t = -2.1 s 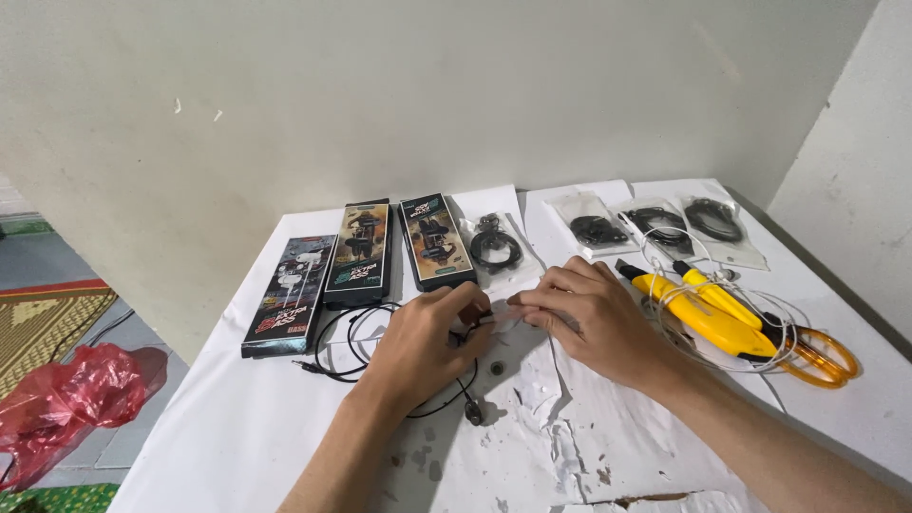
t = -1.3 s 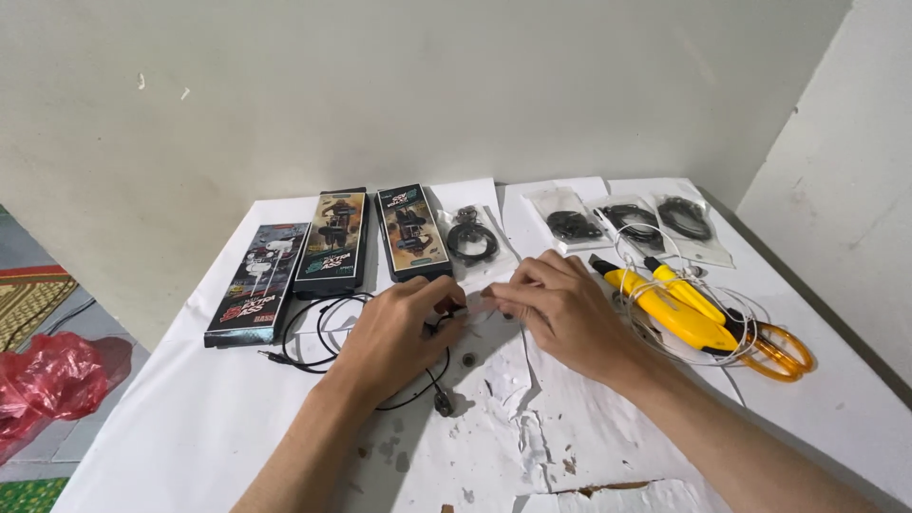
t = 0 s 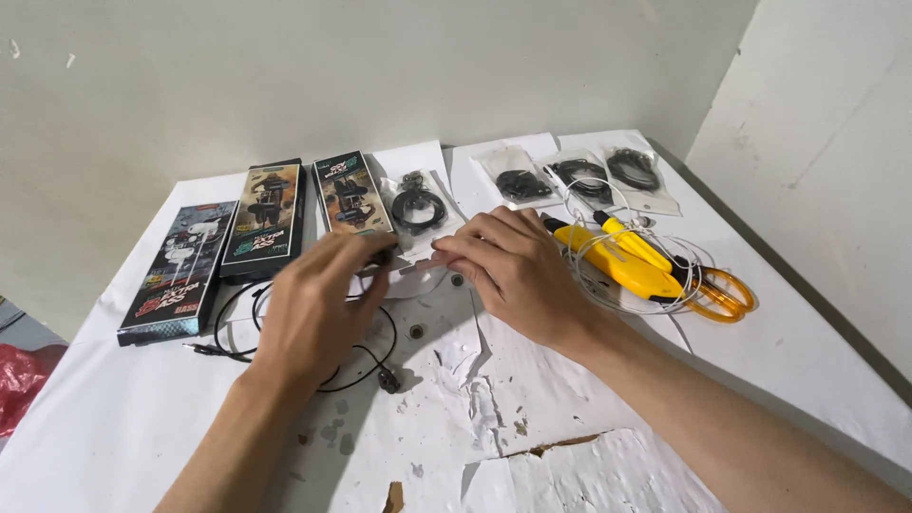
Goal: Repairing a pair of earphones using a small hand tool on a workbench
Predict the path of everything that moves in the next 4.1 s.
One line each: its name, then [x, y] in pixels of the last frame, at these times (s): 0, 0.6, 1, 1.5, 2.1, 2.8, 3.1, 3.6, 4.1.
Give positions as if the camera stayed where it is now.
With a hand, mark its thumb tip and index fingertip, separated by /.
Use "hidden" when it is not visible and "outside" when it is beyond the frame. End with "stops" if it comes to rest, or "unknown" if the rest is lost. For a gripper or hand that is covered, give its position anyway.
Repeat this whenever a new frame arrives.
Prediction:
left hand: [391, 266]/[401, 245] [411, 285]/[417, 264] [411, 286]/[417, 270] [412, 289]/[417, 271] [410, 288]/[419, 270] [414, 289]/[424, 269] [414, 288]/[422, 270] [409, 286]/[419, 266] [406, 289]/[414, 262]

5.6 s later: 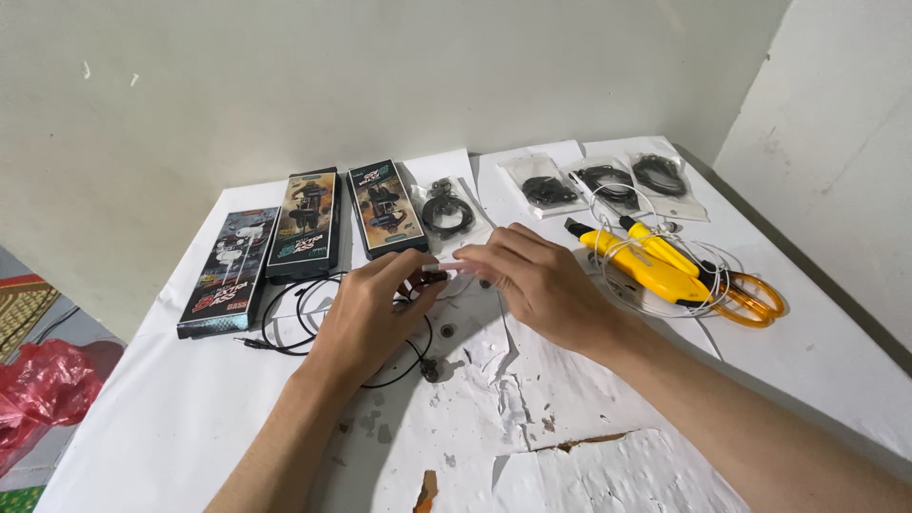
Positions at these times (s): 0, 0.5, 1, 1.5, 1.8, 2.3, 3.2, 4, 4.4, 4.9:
black wired earphones: [326, 325] [325, 326] [326, 325] [325, 326] [325, 325] [326, 326] [338, 327] [362, 334] [367, 338] [374, 333]
small pink craft knife: [456, 266] [453, 268] [454, 275] [452, 274] [452, 267] [452, 272] [527, 211] [506, 243] [507, 244] [529, 232]
left hand: [433, 288]/[438, 268] [435, 289]/[440, 271] [434, 289]/[439, 273] [435, 289]/[438, 271] [434, 288]/[440, 270] [433, 285]/[438, 265] [414, 270]/[416, 250] [414, 282]/[417, 264] [419, 291]/[431, 277] [457, 346]/[446, 341]
right hand: [474, 269]/[450, 258] [472, 269]/[450, 257] [466, 277]/[457, 271] [466, 272]/[452, 266] [474, 272]/[452, 260] [470, 272]/[458, 268] [522, 216]/[512, 200] [499, 252]/[488, 240] [501, 252]/[487, 241] [517, 239]/[516, 233]

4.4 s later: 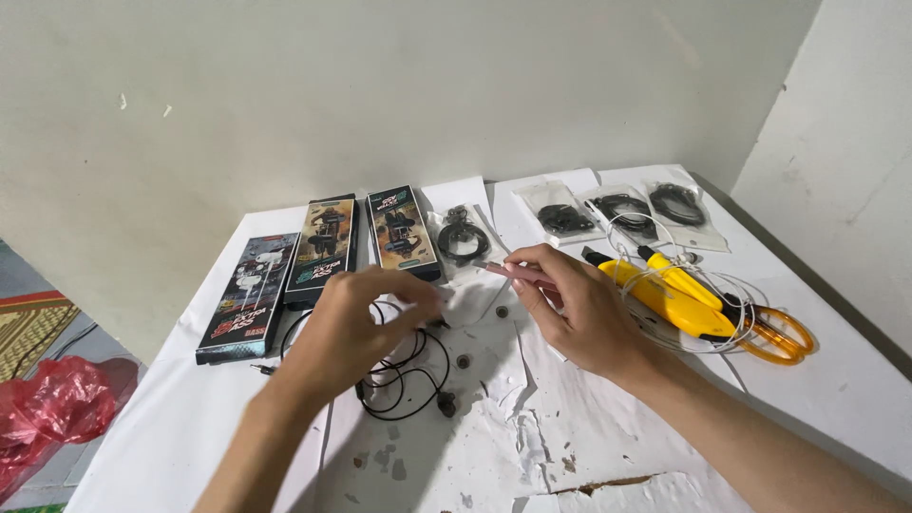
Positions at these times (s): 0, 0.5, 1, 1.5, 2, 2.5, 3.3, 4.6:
black wired earphones: [379, 366] [386, 362] [386, 362] [386, 362] [340, 347] stops
small pink craft knife: [520, 272] [542, 261] [573, 273] [584, 344] [569, 289] [547, 316] [551, 302] [543, 312]
small yellow glue tube: [567, 341] [567, 341] [567, 341] [567, 341] [525, 273] [507, 294] [521, 278] [512, 287]
small round earbud cap: [463, 361] [461, 361] [442, 289] [437, 267] hidden hidden hidden hidden
left hand: [432, 319]/[443, 305] [469, 376]/[458, 371] [437, 293]/[418, 282] [424, 280]/[435, 270] [481, 332]/[471, 319] [489, 336]/[489, 336] [490, 348]/[492, 325] [493, 351]/[480, 332]
right hand: [514, 281]/[500, 269] [530, 267]/[529, 261] [541, 272]/[557, 278] [600, 355]/[578, 338] [523, 285]/[526, 294] [497, 317]/[501, 320] [508, 296]/[516, 306] [507, 305]/[504, 299]

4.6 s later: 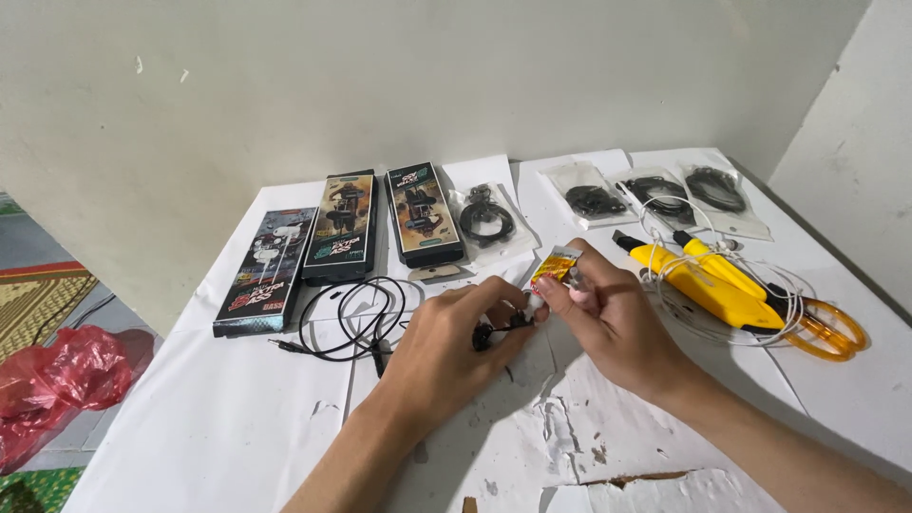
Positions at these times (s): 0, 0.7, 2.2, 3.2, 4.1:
small pink craft knife: [581, 296] [577, 293] [565, 305] [579, 298] [552, 332]
right hand: [543, 287]/[540, 282] [537, 283]/[562, 297] [533, 298]/[518, 287] [556, 276]/[586, 266] [536, 335]/[558, 329]

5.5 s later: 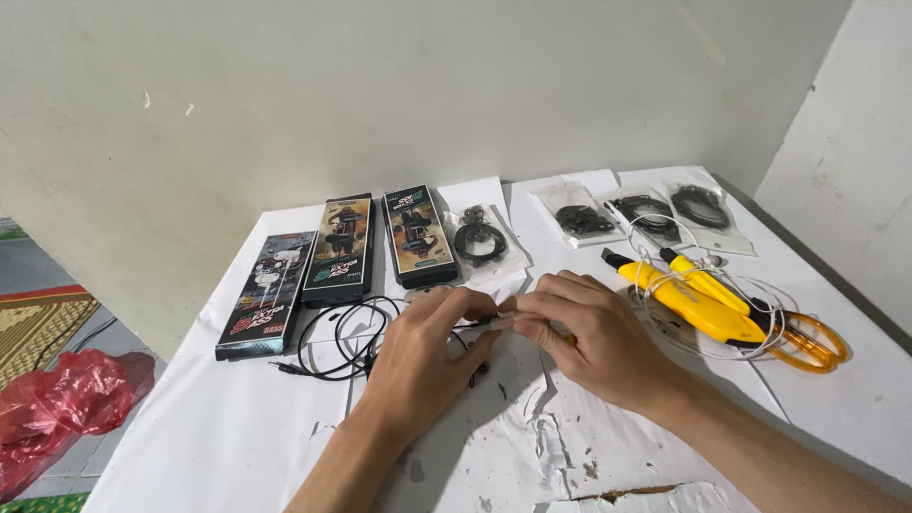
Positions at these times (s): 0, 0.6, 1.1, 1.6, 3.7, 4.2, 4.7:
small pink craft knife: [513, 321] [509, 323] [505, 329] [505, 328] [540, 325] [548, 325] [549, 321]
left hand: [493, 335]/[493, 311] [507, 340]/[500, 317] [496, 335]/[498, 324] [508, 338]/[503, 331] [503, 336]/[493, 332] [512, 341]/[499, 335] [510, 339]/[499, 331]
right hand: [514, 323]/[513, 313] [518, 319]/[514, 316] [515, 325]/[552, 334] [516, 328]/[523, 327] unknown

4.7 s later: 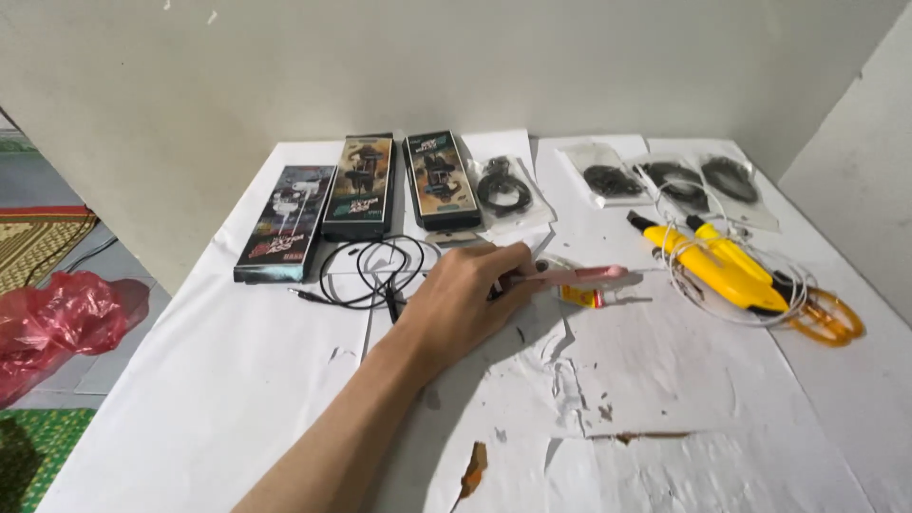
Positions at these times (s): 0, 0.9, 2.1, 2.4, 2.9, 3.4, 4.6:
small pink craft knife: [581, 275] [544, 255] [566, 258] [569, 264] [574, 262] [552, 266] [545, 257]
left hand: [538, 289]/[529, 280] [523, 268]/[524, 251] [510, 271]/[518, 262] [503, 263]/[512, 264] [498, 281]/[504, 269] [526, 280]/[529, 259] [527, 272]/[529, 254]
right hand: [859, 236]/[830, 190] [542, 260]/[530, 245] [547, 252]/[535, 259] [547, 260]/[539, 267] [554, 263]/[545, 263] [547, 261]/[530, 261] [550, 261]/[529, 245]

